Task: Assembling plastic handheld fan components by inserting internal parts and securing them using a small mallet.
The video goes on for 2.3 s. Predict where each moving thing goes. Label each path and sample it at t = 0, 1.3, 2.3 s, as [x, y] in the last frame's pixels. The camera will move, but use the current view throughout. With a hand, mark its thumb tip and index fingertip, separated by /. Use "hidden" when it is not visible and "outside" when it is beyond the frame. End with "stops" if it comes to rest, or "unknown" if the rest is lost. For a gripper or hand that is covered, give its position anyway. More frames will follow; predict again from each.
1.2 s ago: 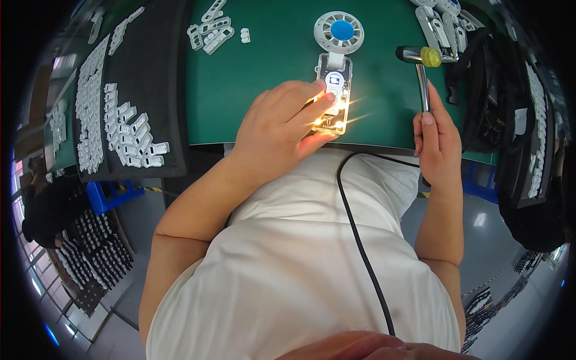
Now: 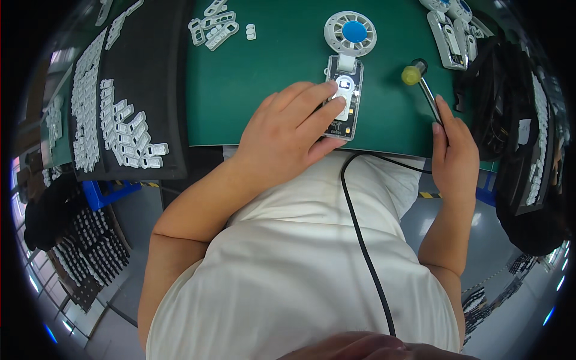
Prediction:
white handheld fan with blue center: [346, 76] [360, 9] outside
left hand: [328, 136]/[339, 103] [307, 142]/[317, 129] [326, 155]/[330, 145]
right hand: [440, 126]/[438, 98] [378, 72]/[369, 38] [491, 7]/outside

